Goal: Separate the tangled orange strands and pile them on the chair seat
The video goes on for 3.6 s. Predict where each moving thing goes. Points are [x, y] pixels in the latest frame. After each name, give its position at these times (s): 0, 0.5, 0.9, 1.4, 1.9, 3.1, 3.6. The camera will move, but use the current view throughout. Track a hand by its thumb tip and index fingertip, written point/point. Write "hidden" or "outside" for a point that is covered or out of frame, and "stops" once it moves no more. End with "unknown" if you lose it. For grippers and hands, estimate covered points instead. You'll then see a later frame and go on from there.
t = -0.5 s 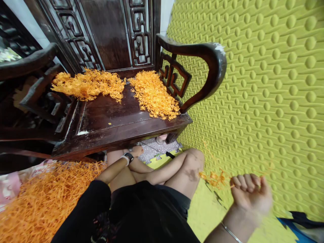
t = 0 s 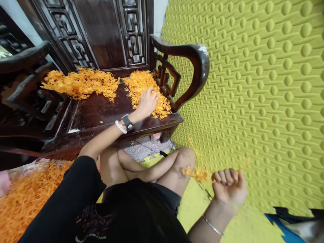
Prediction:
small tangle of orange strands: [198, 174] [195, 174] [164, 158] [148, 150] [152, 145] hidden [170, 135]
left hand: [157, 100]/[158, 97] [166, 107]/[167, 96] [172, 163]/[176, 147] [144, 131]/[147, 138] [146, 130]/[151, 138] [156, 70]/[147, 84] [180, 114]/[180, 120]
right hand: [239, 168]/[236, 181] [238, 164]/[229, 175] [194, 136]/[185, 139] [176, 139]/[179, 130] [148, 145]/[148, 138] unknown

